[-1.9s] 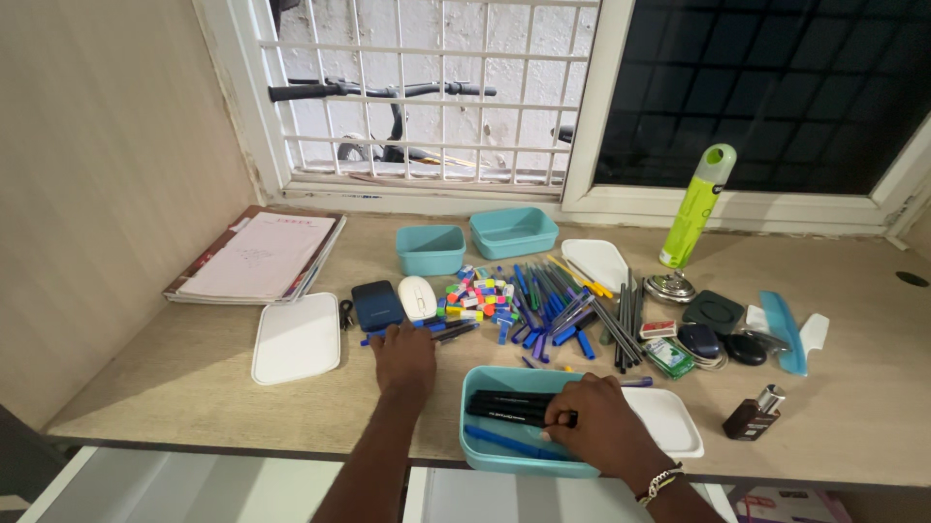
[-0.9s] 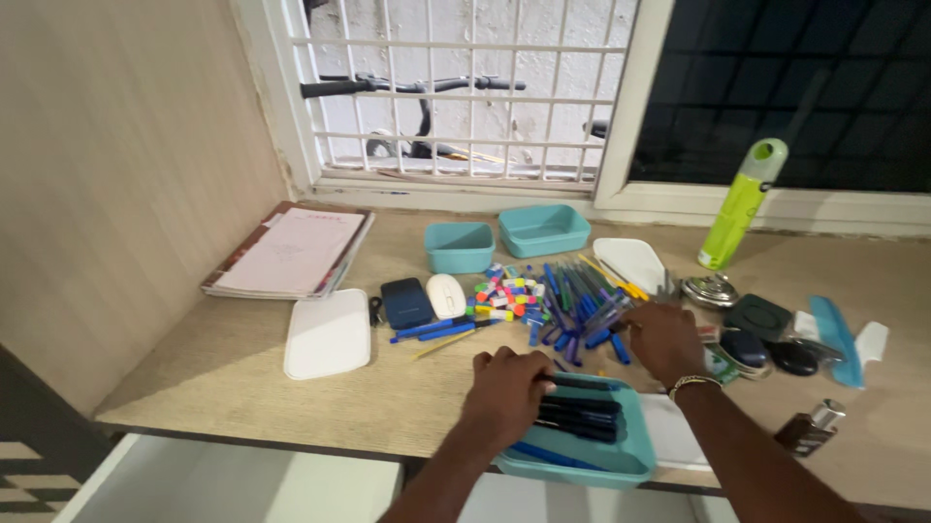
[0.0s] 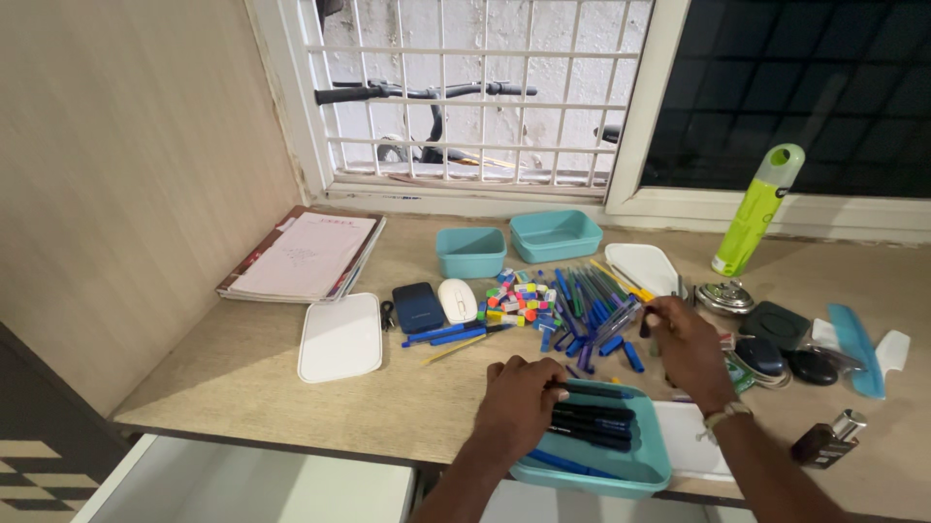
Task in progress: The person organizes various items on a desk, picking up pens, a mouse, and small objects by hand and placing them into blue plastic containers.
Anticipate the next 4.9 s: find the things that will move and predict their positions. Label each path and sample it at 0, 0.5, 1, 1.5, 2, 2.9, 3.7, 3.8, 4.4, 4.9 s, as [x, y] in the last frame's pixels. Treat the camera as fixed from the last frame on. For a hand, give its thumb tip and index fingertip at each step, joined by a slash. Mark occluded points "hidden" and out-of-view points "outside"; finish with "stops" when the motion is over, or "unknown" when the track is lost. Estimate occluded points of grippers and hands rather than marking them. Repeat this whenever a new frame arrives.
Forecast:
black pen: [579, 388] [582, 386] [582, 390] [585, 409] [594, 430] [593, 447] [592, 461] stops
black pen cap: [653, 312] [674, 392] [640, 399] [611, 411] [617, 433] hidden [636, 473] stops
left hand: [561, 390]/[560, 384] [557, 384]/[557, 380] [564, 388]/[564, 383] [579, 409]/[578, 401] [582, 433]/[577, 421] [574, 454]/[572, 442] [466, 336]/[463, 337] [464, 340]/[460, 339] [462, 339]/[460, 337] [465, 330]/[464, 327]
right hand: [649, 319]/[647, 306] [646, 382]/[645, 375] [626, 403]/[626, 386] [611, 421]/[610, 401] [610, 437]/[611, 420] [604, 465]/[614, 444] [616, 428]/[629, 429] [634, 404]/[638, 408] [627, 358]/[631, 355] [632, 352]/[640, 336]

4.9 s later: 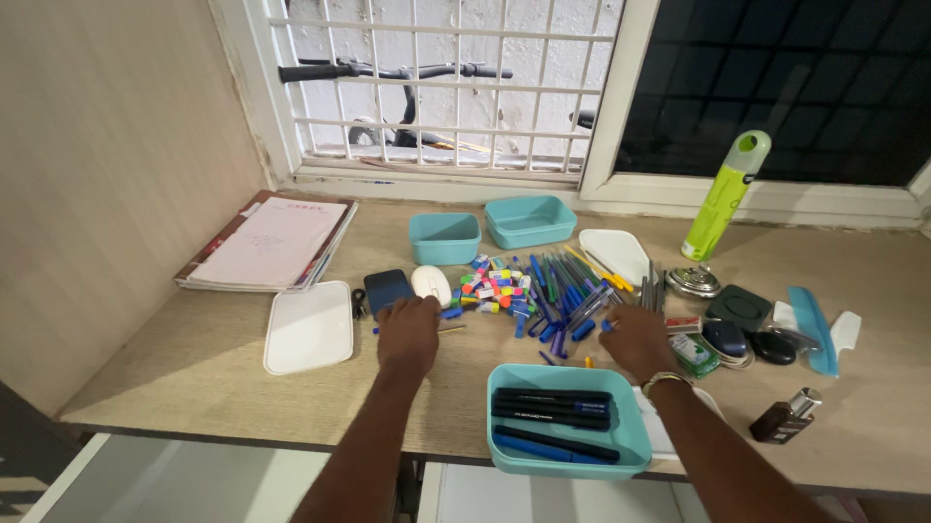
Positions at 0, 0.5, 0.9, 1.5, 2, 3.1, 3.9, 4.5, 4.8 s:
blue pen with dark grip: [444, 315] [531, 356] [549, 370] [556, 371] [560, 373] [564, 384] [587, 370] [583, 396] [577, 430]
blue pen cap: [607, 325] [612, 334] [603, 363] [618, 365] [597, 371] [599, 382] [617, 380] hidden hidden
left hand: [437, 316]/[435, 313] [507, 357]/[518, 348] [519, 379]/[526, 362] [528, 377]/[536, 363] [532, 375]/[543, 364] [533, 389]/[548, 382] [549, 442]/[549, 325] [546, 438]/[545, 329] [538, 435]/[552, 365]
right hand: [603, 336]/[610, 320] [615, 333]/[615, 324] [610, 362]/[605, 353] [610, 373]/[607, 359] [590, 379]/[586, 363] [584, 387]/[577, 373] [587, 378]/[589, 363] [617, 410]/[616, 397] [611, 442]/[606, 425]

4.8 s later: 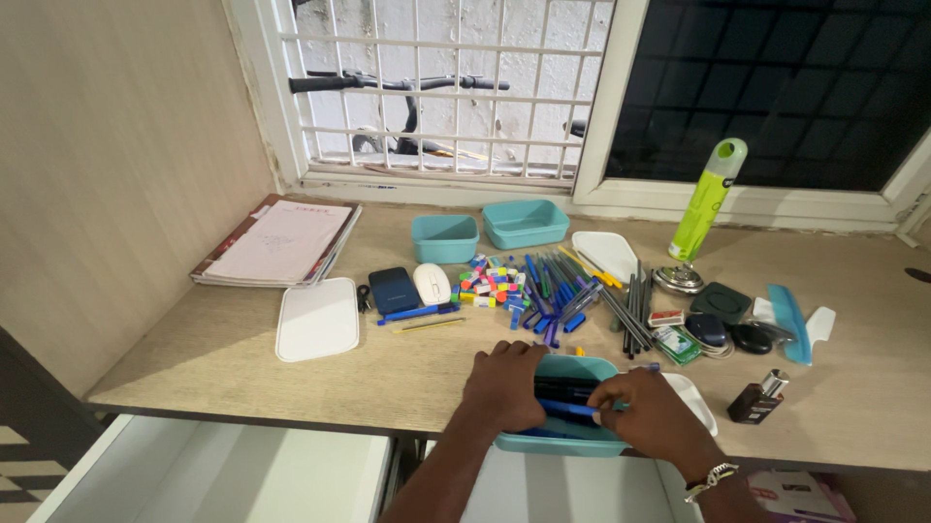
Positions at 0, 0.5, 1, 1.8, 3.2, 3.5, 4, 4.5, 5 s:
blue pen with dark grip: [566, 408] [551, 425] [540, 423] [548, 421] stops
blue pen with dark grip: [415, 312] [415, 312] [415, 312] [430, 304] [524, 339] [529, 349] [543, 351] [546, 369] [546, 374]
blue pen cap: [575, 323] [575, 323] [575, 323] hidden [604, 345] [598, 363] [592, 357] [590, 365] [585, 368]
left hand: [530, 414]/[544, 351] [546, 406]/[543, 354] [543, 373]/[542, 348] [416, 310]/[419, 312] [500, 355]/[519, 339] [505, 362]/[522, 349] [519, 365]/[528, 343] [523, 366]/[536, 350] [532, 369]/[542, 361]
right hand: [597, 419]/[593, 405] [573, 428]/[570, 413] [559, 418]/[555, 410] [584, 328]/[569, 319] [583, 348]/[578, 343] [577, 367]/[575, 353] [576, 360]/[575, 345] [575, 370]/[574, 354] [568, 378]/[568, 358]

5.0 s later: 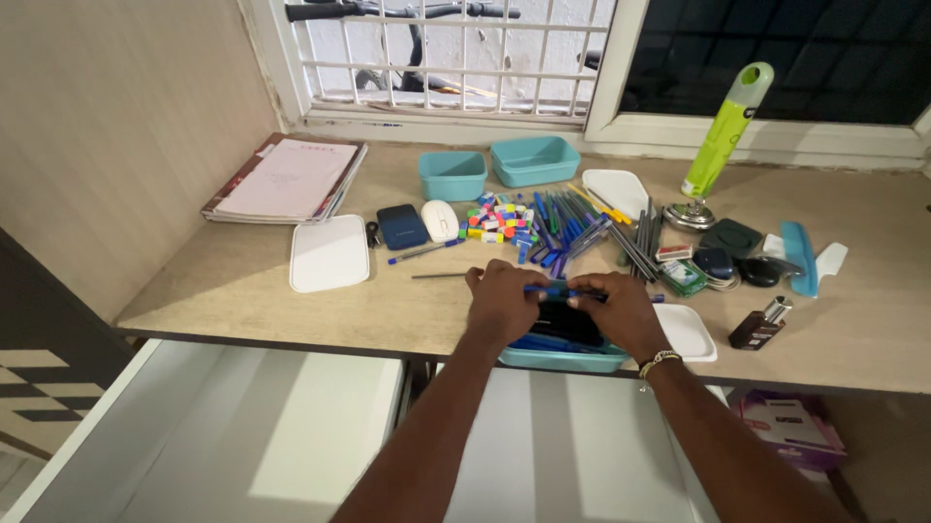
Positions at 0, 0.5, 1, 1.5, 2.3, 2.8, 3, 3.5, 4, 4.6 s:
large teal plastic container: [564, 327] [564, 327] [564, 327] [564, 327] [564, 327] [553, 330] [526, 332] [488, 318] stops
blue pen with dark grip: [550, 291] [556, 298] [559, 306] [557, 314] [552, 344] [484, 331] stops
left hand: [537, 296]/[547, 288] [547, 301]/[551, 289] [545, 305]/[551, 299] [552, 297]/[548, 296] [536, 321]/[544, 318] [531, 317]/[537, 314] [497, 309]/[504, 308] [460, 296]/[468, 291] stops
right hand: [572, 305]/[572, 287] [572, 305]/[570, 292] [570, 313]/[580, 303] [571, 318]/[577, 312] [561, 351]/[572, 335] [596, 282]/[594, 284] [655, 263]/[653, 263] [567, 273]/[566, 262] [547, 268]/[545, 260] [558, 259]/[564, 255]

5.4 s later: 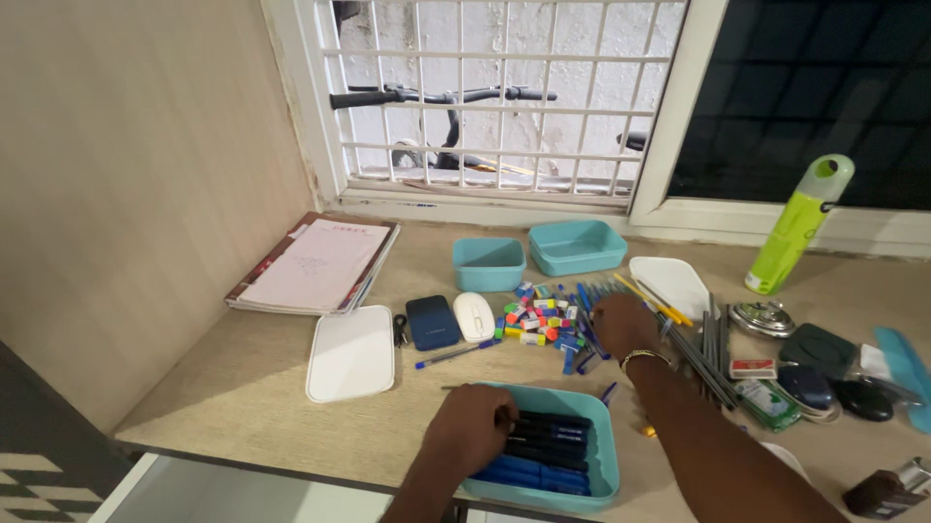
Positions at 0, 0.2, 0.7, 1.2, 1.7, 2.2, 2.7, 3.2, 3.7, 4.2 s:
large teal plastic container: [541, 446] [545, 443] [549, 446] [555, 461] stops
blue pen with dark grip: [586, 302] [584, 303] [606, 290] [553, 399] [521, 400] [511, 382] [509, 381] [513, 390] [532, 415] [546, 426]
blue pen cap: hidden hidden hidden [593, 423] [602, 427] [598, 434] [600, 421] [590, 428] [564, 434] [565, 437]
left hand: [503, 425]/[511, 419] [504, 425]/[512, 419] [515, 426]/[519, 418] [545, 425]/[553, 371] [518, 420]/[530, 394] [526, 381]/[520, 379] [522, 381]/[517, 381] [531, 388]/[527, 383] [539, 393]/[532, 420] [548, 410]/[538, 427]
right hand: [595, 313]/[594, 316] [597, 313]/[602, 315] [606, 299]/[612, 304] [560, 427]/[573, 432] [602, 435]/[589, 427] [574, 435]/[572, 404] [589, 424]/[600, 408] [570, 431]/[588, 425] [562, 449]/[556, 413] [566, 447]/[557, 421]

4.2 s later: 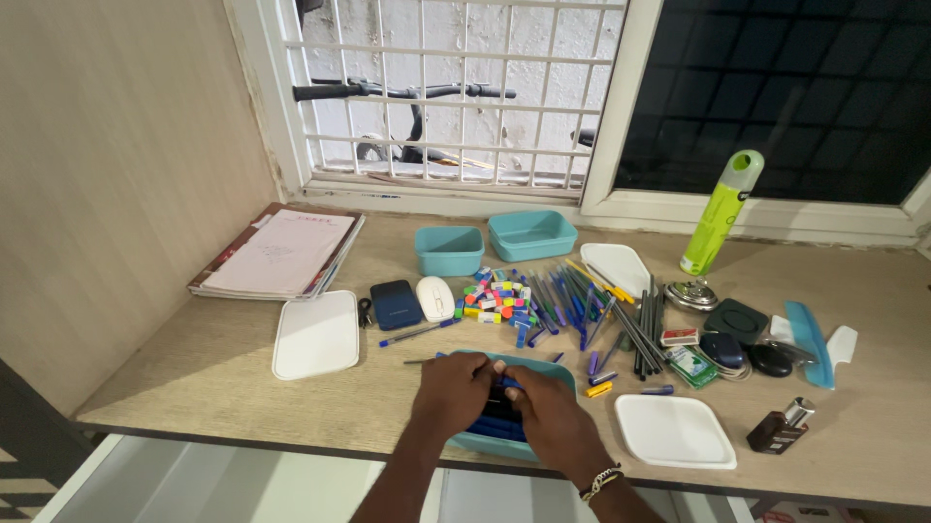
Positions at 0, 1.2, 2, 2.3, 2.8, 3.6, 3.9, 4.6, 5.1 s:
blue pen with dark grip: [496, 379] [503, 385] [481, 417] [480, 421] [503, 422] stops
blue pen cap: [511, 384] [537, 391] hidden hidden hidden hidden hidden hidden hidden
left hand: [497, 364]/[489, 380] [486, 359]/[485, 343] [461, 344]/[470, 337] [460, 344]/[469, 338] [494, 369]/[483, 348] [503, 365]/[496, 353] [501, 364]/[495, 352] stops
right hand: [511, 391]/[504, 372] [530, 396]/[529, 383] [506, 434]/[504, 420] [512, 429]/[510, 425] [513, 416]/[510, 408] [563, 330]/[556, 326] [560, 320]/[553, 314] [537, 314]/[540, 313] [555, 309]/[548, 300]

